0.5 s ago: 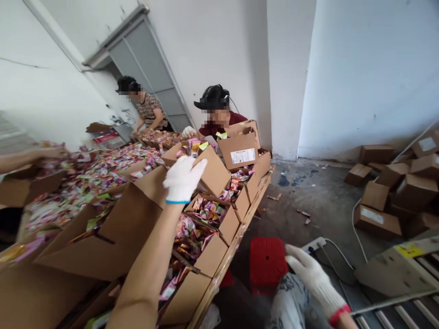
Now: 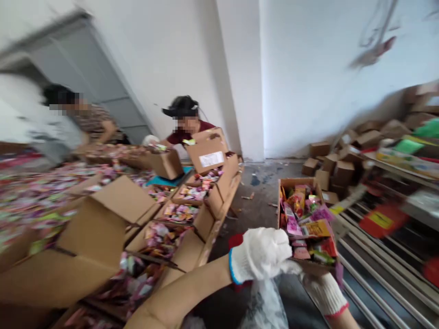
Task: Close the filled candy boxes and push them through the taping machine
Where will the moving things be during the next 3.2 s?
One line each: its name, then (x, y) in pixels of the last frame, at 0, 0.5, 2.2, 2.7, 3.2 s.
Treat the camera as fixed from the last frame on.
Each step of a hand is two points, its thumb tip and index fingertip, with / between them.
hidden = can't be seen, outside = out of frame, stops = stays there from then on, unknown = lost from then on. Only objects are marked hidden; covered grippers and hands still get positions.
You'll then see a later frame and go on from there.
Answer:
cardboard candy box: (306, 225) (374, 292) (373, 301) (376, 308) (383, 305)
left hand: (296, 266)/(282, 254) (340, 289)/(338, 286) (361, 291)/(368, 281) (365, 294)/(364, 270) (379, 310)/(369, 277)

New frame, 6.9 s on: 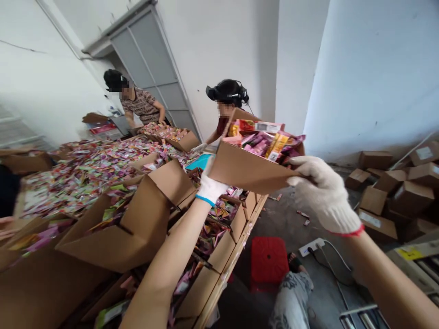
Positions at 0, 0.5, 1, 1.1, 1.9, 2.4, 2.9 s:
cardboard candy box: (257, 155) outside outside outside outside outside outside
right hand: (291, 178)/(294, 180) outside outside outside outside outside outside

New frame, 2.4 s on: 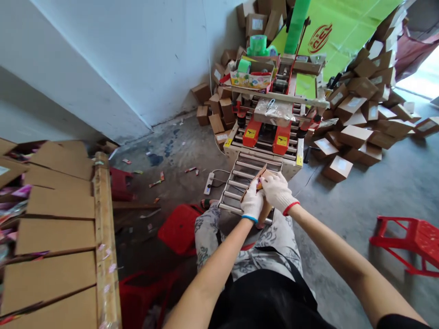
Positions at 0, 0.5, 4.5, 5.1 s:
left hand: (262, 188)/(259, 178) (253, 180)/(251, 167) (241, 212)/(241, 209) (251, 206)/(250, 205)
right hand: (264, 189)/(262, 181) (256, 190)/(257, 181) (267, 181)/(265, 183) (263, 206)/(257, 201)

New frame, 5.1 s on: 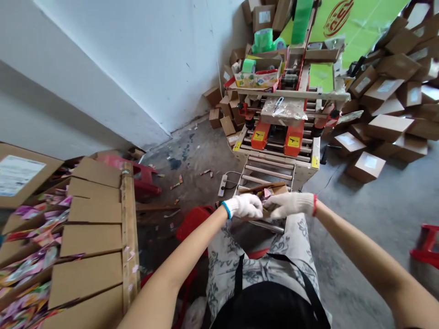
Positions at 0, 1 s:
left hand: (260, 216)/(259, 214) (252, 190)/(255, 191)
right hand: (271, 218)/(266, 211) (267, 188)/(268, 181)

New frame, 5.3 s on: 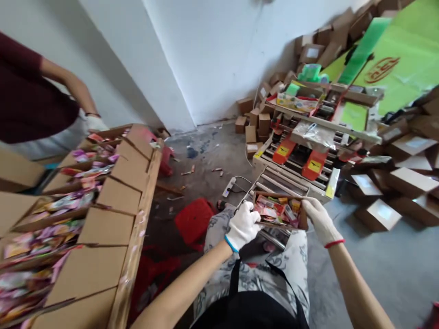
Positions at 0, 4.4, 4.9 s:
cardboard candy box: (278, 212) (248, 201) (248, 201)
black crank handle: hidden (346, 183) (333, 202)
right hand: (302, 202)/(299, 199) (355, 183)/(359, 179) (337, 202)/(339, 205)

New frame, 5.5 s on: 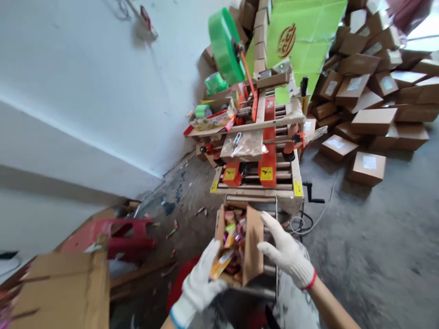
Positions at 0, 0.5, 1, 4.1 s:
cardboard candy box: (238, 244) (258, 229) (261, 228) hidden
left hand: (226, 279)/(218, 245) (244, 284)/(237, 251) (228, 252)/(231, 238) (252, 309)/(245, 280)
right hand: (262, 242)/(263, 216) (244, 242)/(242, 214) (236, 238)/(243, 243) unknown

